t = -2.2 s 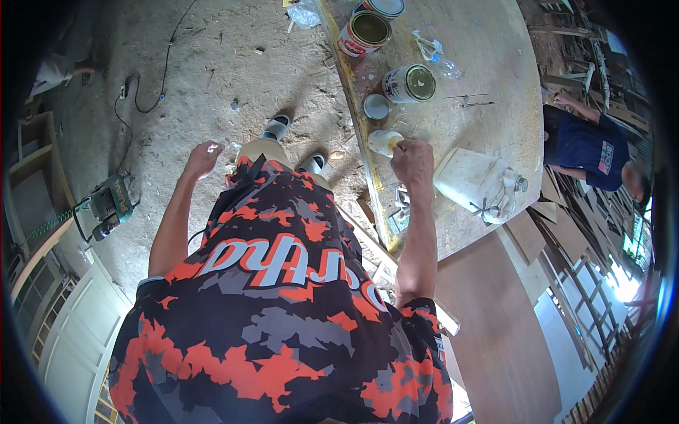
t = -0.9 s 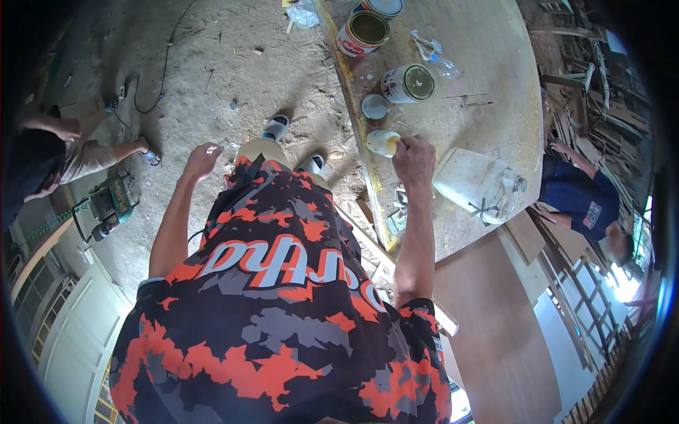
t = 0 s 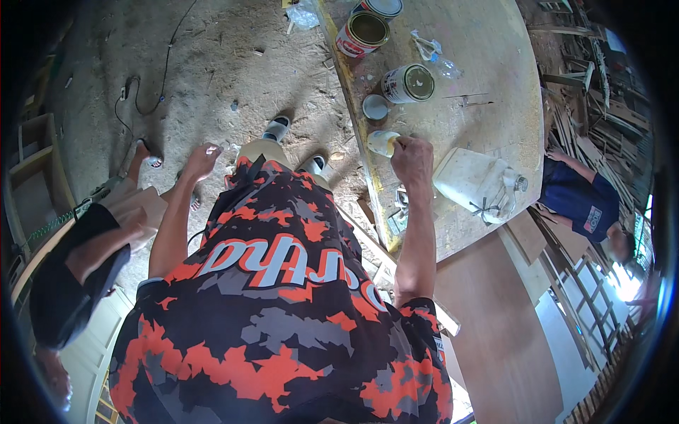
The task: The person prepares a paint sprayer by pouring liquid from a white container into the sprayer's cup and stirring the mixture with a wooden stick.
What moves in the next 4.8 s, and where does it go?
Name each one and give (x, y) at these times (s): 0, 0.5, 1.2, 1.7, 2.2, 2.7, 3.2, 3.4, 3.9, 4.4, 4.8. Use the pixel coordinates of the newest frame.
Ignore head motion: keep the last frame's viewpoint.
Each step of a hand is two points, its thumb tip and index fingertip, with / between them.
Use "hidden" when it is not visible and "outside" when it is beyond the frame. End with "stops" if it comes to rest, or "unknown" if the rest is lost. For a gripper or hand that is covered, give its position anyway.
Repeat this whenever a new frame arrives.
wooden stirring stick: (396, 142) (401, 149) (429, 167) (430, 165) (400, 150) (398, 142) (398, 142) (396, 146) stops
right hand: (398, 142)/(400, 140) (402, 153)/(401, 148) (454, 185)/(455, 182) (454, 183)/(455, 180) (410, 156)/(410, 147) (397, 145)/(397, 144) (396, 148)/(397, 145) (397, 149)/(397, 146) (396, 150)/(396, 147) (396, 147)/(396, 145) (401, 148)/(401, 147)

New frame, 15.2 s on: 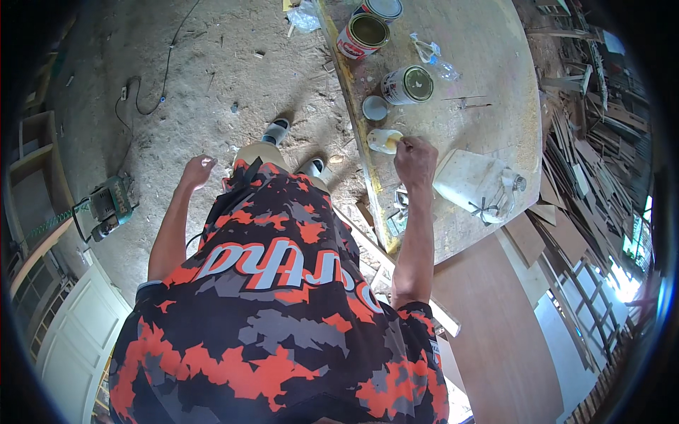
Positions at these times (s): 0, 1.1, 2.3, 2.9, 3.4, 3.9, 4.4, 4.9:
wooden stirring stick: (397, 141) (396, 140) (417, 162) (418, 161) (406, 149) (395, 141) stops
left hand: (216, 161)/(211, 161) (222, 148)/(216, 143) (223, 151)/(216, 147) (221, 152)/(214, 148) (220, 150)/(214, 147) (218, 148)/(214, 144) (220, 145)/(215, 141) (216, 159)/(211, 157)
right hand: (400, 143)/(400, 140) (398, 145)/(400, 141) (427, 180)/(432, 176) (429, 180)/(435, 176) (415, 161)/(416, 154) (399, 147)/(398, 139) (396, 144)/(399, 133) (398, 148)/(411, 133)

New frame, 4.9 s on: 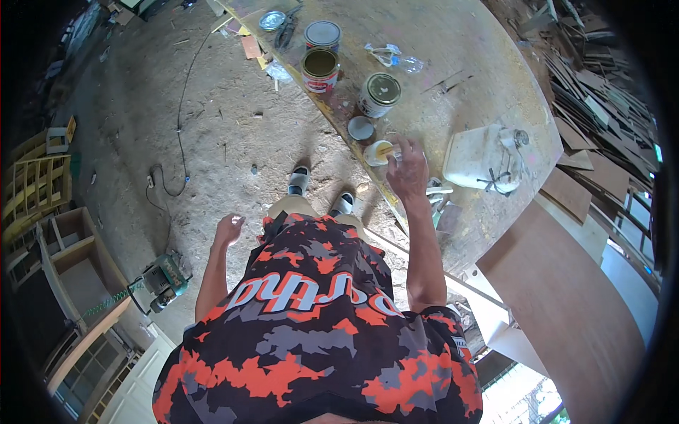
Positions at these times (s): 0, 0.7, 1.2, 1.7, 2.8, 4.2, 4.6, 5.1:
left hand: (245, 217)/(240, 216) (259, 210)/(254, 208) (251, 153)/(249, 147) (243, 151)/(244, 151) (299, 227)/(304, 220) (376, 328)/(376, 322) (358, 322)/(358, 316) (257, 284)/(258, 278)
right hand: (393, 157)/(398, 138) (406, 185)/(443, 165) (393, 225)/(428, 230) (357, 254)/(392, 261) (285, 349)/(290, 361) (311, 372)/(314, 379) (317, 387)/(321, 395) (321, 384)/(336, 391)

